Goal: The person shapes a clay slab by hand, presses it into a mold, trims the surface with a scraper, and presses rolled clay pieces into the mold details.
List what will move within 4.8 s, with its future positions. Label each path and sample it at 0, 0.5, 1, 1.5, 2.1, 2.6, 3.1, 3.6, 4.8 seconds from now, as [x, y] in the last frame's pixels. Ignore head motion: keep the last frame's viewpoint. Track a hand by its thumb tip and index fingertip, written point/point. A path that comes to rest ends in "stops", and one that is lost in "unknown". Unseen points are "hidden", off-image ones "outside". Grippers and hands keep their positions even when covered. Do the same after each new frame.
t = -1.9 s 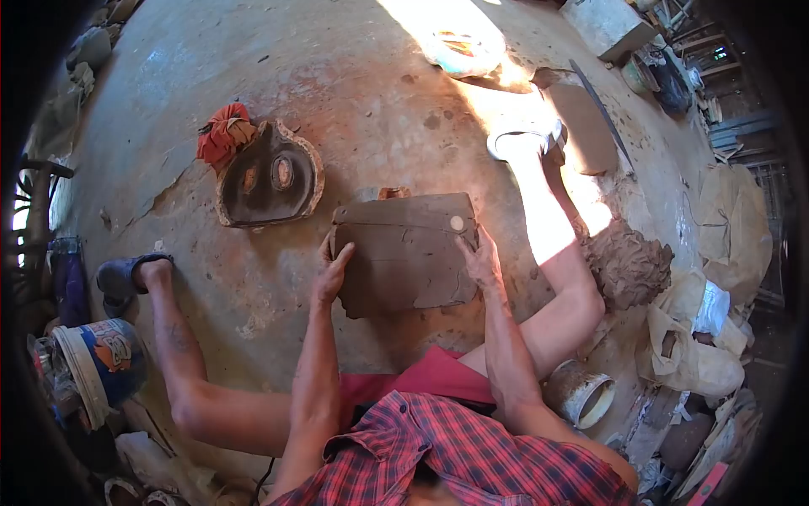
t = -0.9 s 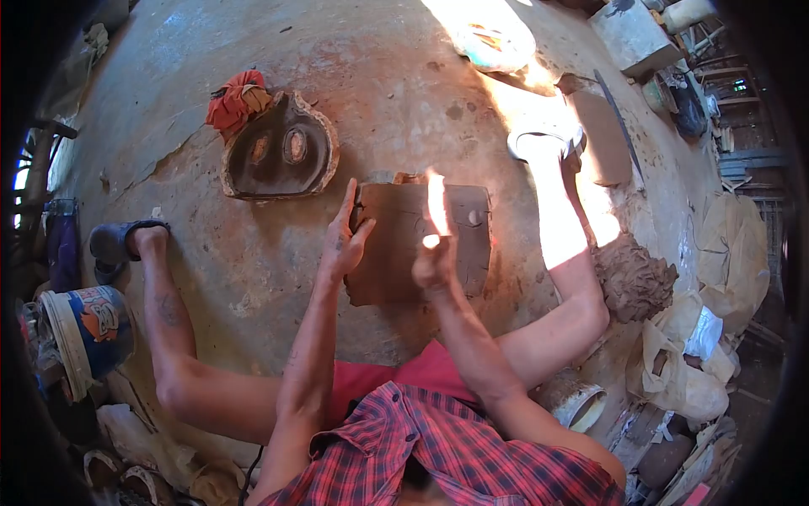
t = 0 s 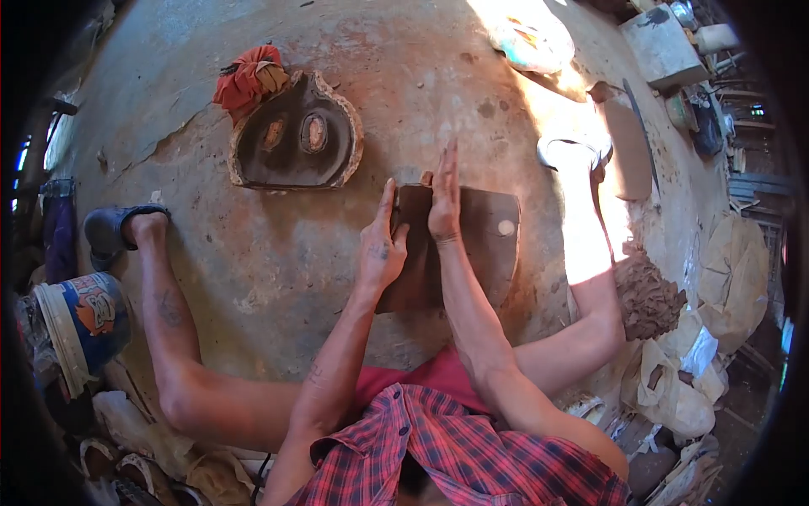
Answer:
brown clay slab: [451, 248] [440, 250] [445, 250] [443, 247] [443, 251] [443, 251] [443, 251] [448, 252] [456, 264]
left hand: [406, 223]/[389, 175] [398, 229]/[378, 184] [393, 233]/[375, 189] [363, 208]/[368, 186] [431, 231]/[442, 205] [427, 196]/[445, 220] [419, 200]/[440, 191] [422, 201]/[434, 192] [399, 208]/[410, 192]
right hand: [441, 167]/[454, 137] [444, 151]/[463, 112] [407, 243]/[423, 189] [390, 245]/[390, 225] [520, 251]/[545, 222] [557, 261]/[559, 232] [537, 273]/[552, 243] [452, 246]/[481, 217] [507, 186]/[474, 198]

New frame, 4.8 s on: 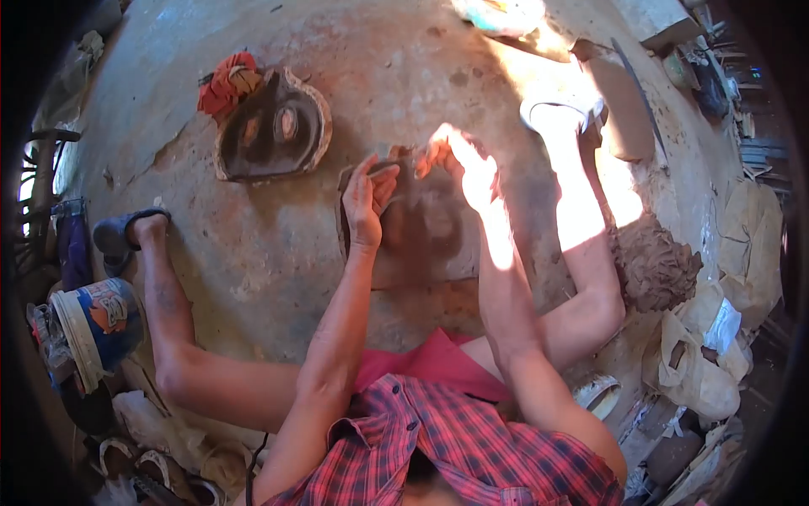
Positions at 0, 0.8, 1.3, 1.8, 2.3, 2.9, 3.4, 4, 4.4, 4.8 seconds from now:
left hand: [363, 180]/[377, 164] [399, 222]/[389, 196] [392, 220]/[385, 195] [379, 213]/[377, 190] [365, 217]/[349, 193] [368, 249]/[340, 232] [366, 248]/[341, 233] [368, 252]/[342, 239] [372, 257]/[341, 236] [382, 268]/[342, 245]
right hand: [454, 136]/[426, 155] [444, 169]/[429, 184] [490, 199]/[476, 181] [414, 212]/[446, 190] [452, 218]/[504, 203] [455, 258]/[491, 251] [456, 245]/[491, 245] [460, 234]/[496, 238] [459, 222]/[502, 221] [459, 222]/[500, 221]

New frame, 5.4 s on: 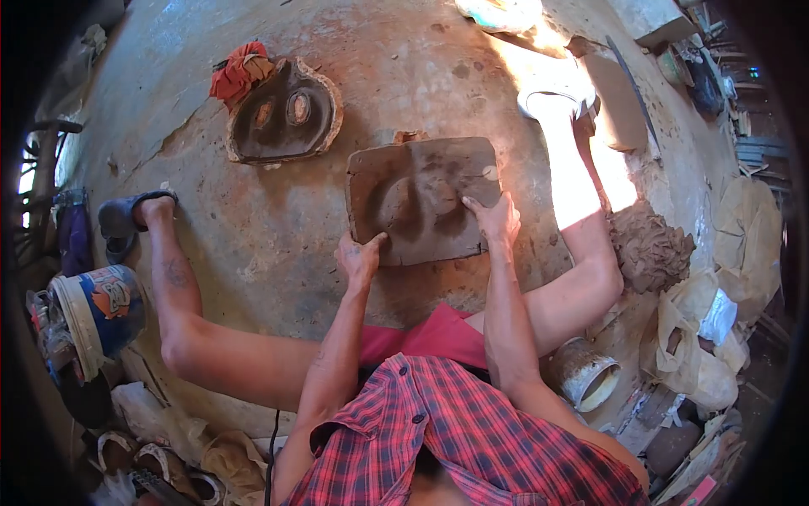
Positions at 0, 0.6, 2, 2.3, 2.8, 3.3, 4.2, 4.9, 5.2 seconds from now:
left hand: [388, 235]/[357, 230] [379, 223]/[357, 225] [380, 184]/[348, 182] [383, 179]/[337, 162] [388, 181]/[340, 161] [388, 178]/[335, 160] [402, 172]/[375, 126] [406, 152]/[380, 132] [361, 174]/[333, 156]
right hand: [464, 202]/[498, 195] [467, 200]/[500, 188] [467, 203]/[500, 194] [467, 200]/[501, 186] [460, 193]/[495, 169] [454, 183]/[502, 158] [426, 174]/[447, 126] [415, 148]/[437, 125] [410, 145]/[417, 123]

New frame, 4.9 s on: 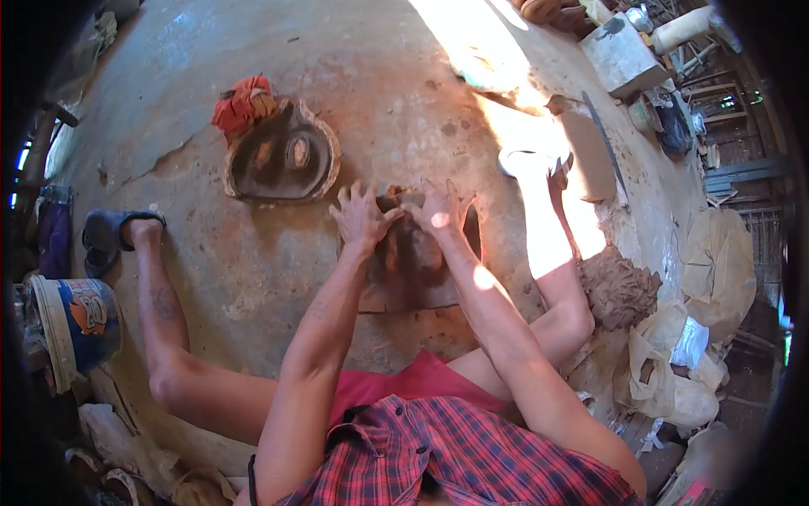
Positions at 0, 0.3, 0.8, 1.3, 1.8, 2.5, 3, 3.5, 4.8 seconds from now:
left hand: [398, 206]/[374, 185] [358, 224]/[332, 205] [349, 252]/[334, 245] [347, 243]/[334, 233] [348, 240]/[336, 229] [352, 244]/[337, 230] [350, 243]/[338, 229] [351, 244]/[338, 230] [355, 247]/[338, 230]
right hand: [406, 202]/[426, 181] [401, 199]/[408, 178] [402, 202]/[400, 188] [410, 208]/[416, 193] [408, 206]/[413, 195] [408, 202]/[413, 193] [461, 202]/[466, 201] [467, 213]/[470, 210] [411, 189]/[404, 182]

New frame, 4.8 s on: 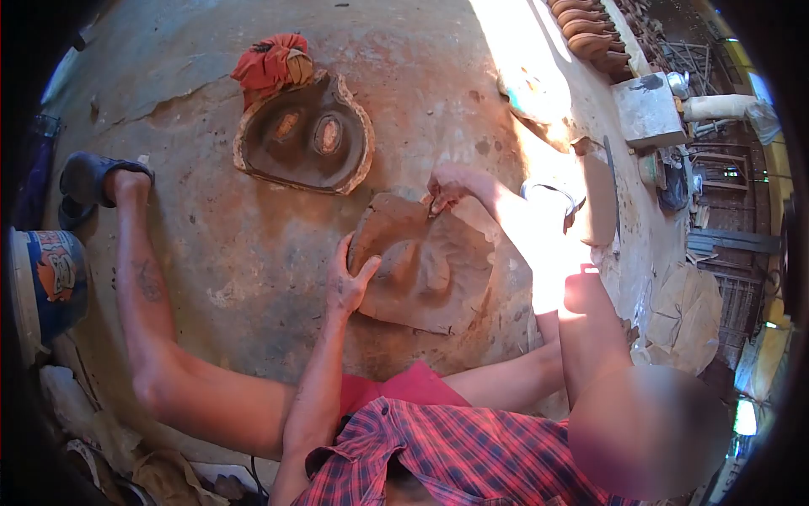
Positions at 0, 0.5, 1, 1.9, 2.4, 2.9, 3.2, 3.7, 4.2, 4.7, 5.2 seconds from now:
red plastic scraper: hidden hidden hidden hidden hidden hidden hidden hidden [493, 281] [500, 276] [541, 260]
left hand: [378, 258]/[359, 233] [379, 261]/[358, 235] [379, 260]/[358, 234] [378, 262]/[358, 236] [380, 258]/[361, 233] [378, 259]/[360, 233] [378, 259]/[359, 235] [378, 260]/[358, 235] [374, 262]/[351, 244] [361, 259]/[346, 251] [365, 273]/[339, 267]
right hand: [440, 204]/[430, 193] [439, 201]/[429, 192] [449, 178]/[441, 173] [437, 227]/[440, 213] [441, 234]/[443, 222] [431, 211]/[431, 204] [435, 212]/[434, 206] [460, 175]/[461, 170] [610, 332]/[624, 330] [488, 269]/[490, 257] [518, 258]/[521, 265]

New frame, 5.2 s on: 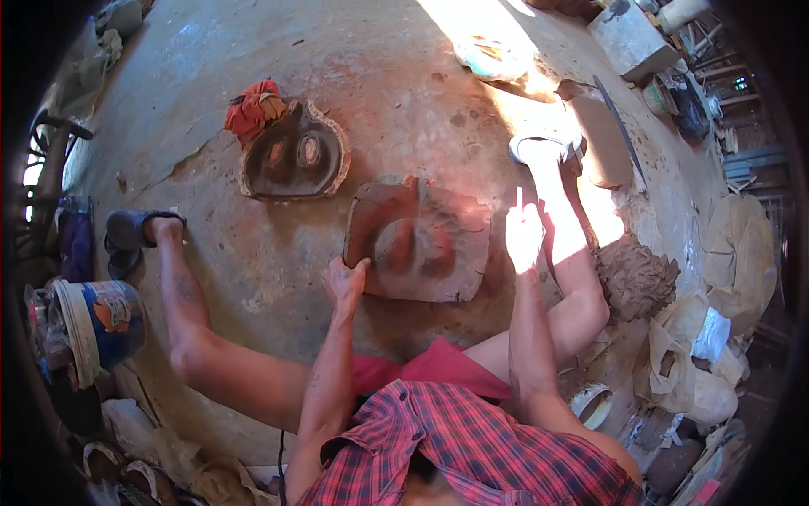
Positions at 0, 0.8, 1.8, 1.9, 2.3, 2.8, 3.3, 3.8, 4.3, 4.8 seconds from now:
brown clay slab: [418, 244] [419, 245] [423, 243] [423, 241] [420, 245] [417, 251] [417, 251] [422, 245] [426, 249] [445, 245]
rough-rimmed press mold: [416, 242] hidden hidden hidden [416, 244] [416, 244] [416, 244] [410, 242] [415, 257] [445, 257]
red plastic scraper: [520, 201] [423, 178] [389, 213] [387, 215] [365, 238] [375, 294] [406, 242] [665, 303] [629, 254] [511, 231]
strip of excess clay: hidden hidden [382, 191] [380, 191] [365, 195] [322, 213] [440, 175] [683, 282] [664, 296] [664, 296]
left hand: [367, 258]/[346, 259] [392, 202]/[397, 181] [393, 200]/[390, 185] [391, 200]/[389, 187] [378, 193]/[371, 178] [320, 185]/[303, 172] [421, 145]/[434, 114] [366, 209]/[360, 213] [367, 269]/[368, 273] [433, 290]/[429, 289]
right hand: [512, 211]/[518, 218] [431, 190]/[428, 177] [397, 217]/[397, 206] [395, 220]/[395, 210] [380, 242]/[376, 226] [398, 288]/[395, 282] [447, 217]/[430, 201] [669, 303]/[669, 302] [620, 258]/[620, 257] [507, 233]/[506, 232]

